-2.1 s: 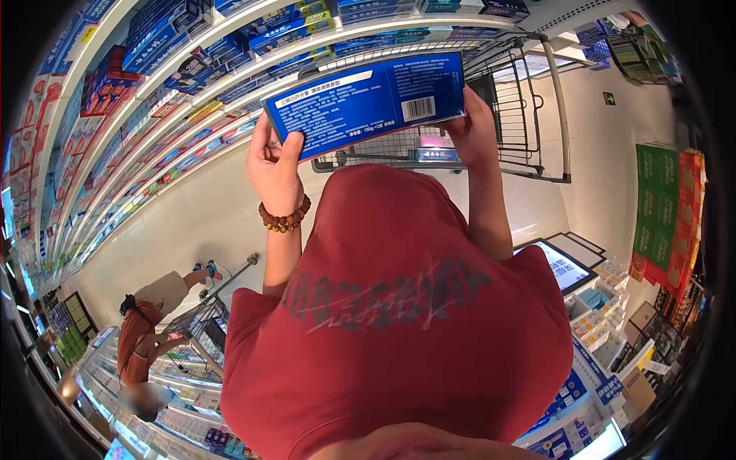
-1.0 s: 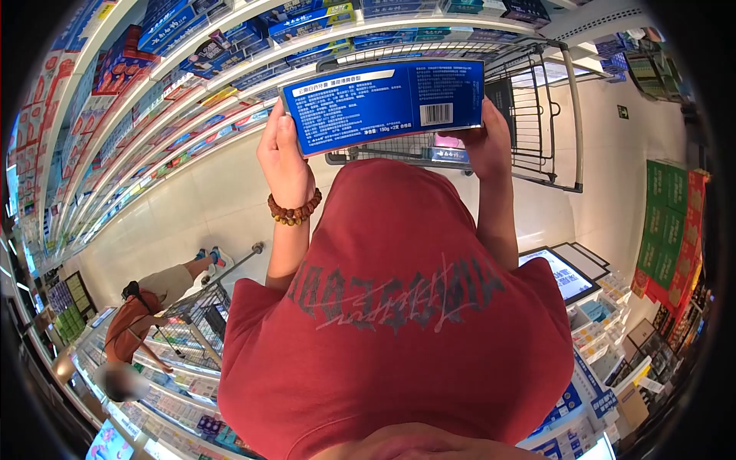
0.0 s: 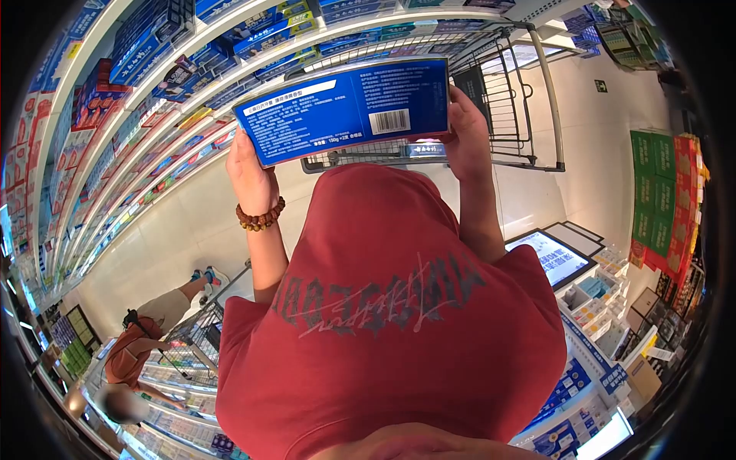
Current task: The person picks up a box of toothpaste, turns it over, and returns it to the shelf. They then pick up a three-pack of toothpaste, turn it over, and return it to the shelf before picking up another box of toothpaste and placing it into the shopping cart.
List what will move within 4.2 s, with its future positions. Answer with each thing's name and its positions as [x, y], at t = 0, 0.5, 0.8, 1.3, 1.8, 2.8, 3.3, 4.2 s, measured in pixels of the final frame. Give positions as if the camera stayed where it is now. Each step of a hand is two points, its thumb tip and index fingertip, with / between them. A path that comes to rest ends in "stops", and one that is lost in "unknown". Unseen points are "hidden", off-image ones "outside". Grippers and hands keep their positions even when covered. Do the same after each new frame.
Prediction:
blue toothpaste multipack box: [344, 109] [343, 109] [314, 172] [324, 189] [410, 98] [410, 124] stops
blue toothpaste multipack box: hidden hidden hidden hidden hidden hidden outside [264, 29]
left hand: [234, 134]/[256, 115] [237, 135]/[255, 113] [283, 124]/[305, 120] [333, 157]/[346, 164] [371, 171]/[366, 159] [366, 169]/[367, 159] [361, 169]/[364, 159] [360, 173]/[363, 162]
right hand: [454, 99]/[429, 83] [452, 104]/[429, 84] [380, 197]/[361, 138] [362, 174]/[349, 142] [425, 105]/[423, 95] [425, 115]/[421, 108] [372, 61]/[368, 49] [270, 23]/[261, 20]

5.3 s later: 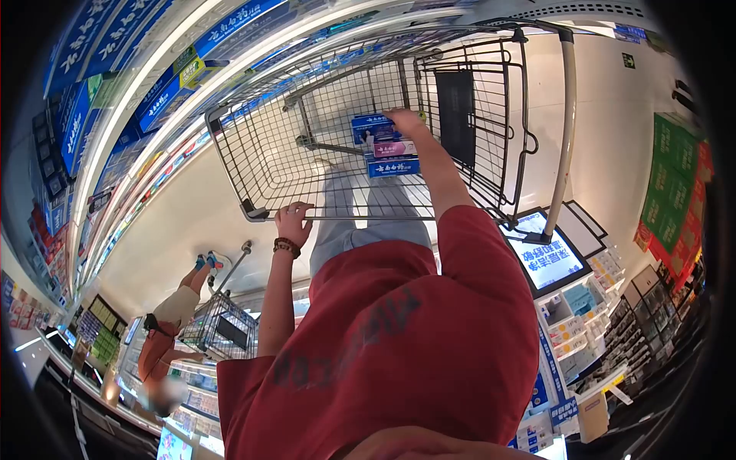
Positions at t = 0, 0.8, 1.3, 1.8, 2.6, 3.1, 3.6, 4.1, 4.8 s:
metal wire shopping cart: [368, 136] [368, 136] [368, 136] [368, 136] [368, 134] [364, 143] [342, 157] [315, 178] [279, 183]
left hand: [310, 223]/[312, 207] [309, 225]/[309, 209] [310, 228]/[308, 211] [308, 229]/[306, 212] [299, 223]/[304, 215] [300, 234]/[306, 225] [291, 240]/[296, 236] [270, 247]/[275, 243] [245, 263]/[249, 257]
right hand: [395, 124]/[383, 111] [386, 125]/[388, 114] [385, 127]/[387, 115] [383, 127]/[385, 116] [403, 109]/[412, 91] [538, 183]/[554, 182] [521, 190]/[530, 193] [478, 206]/[490, 209] [422, 219]/[434, 216]

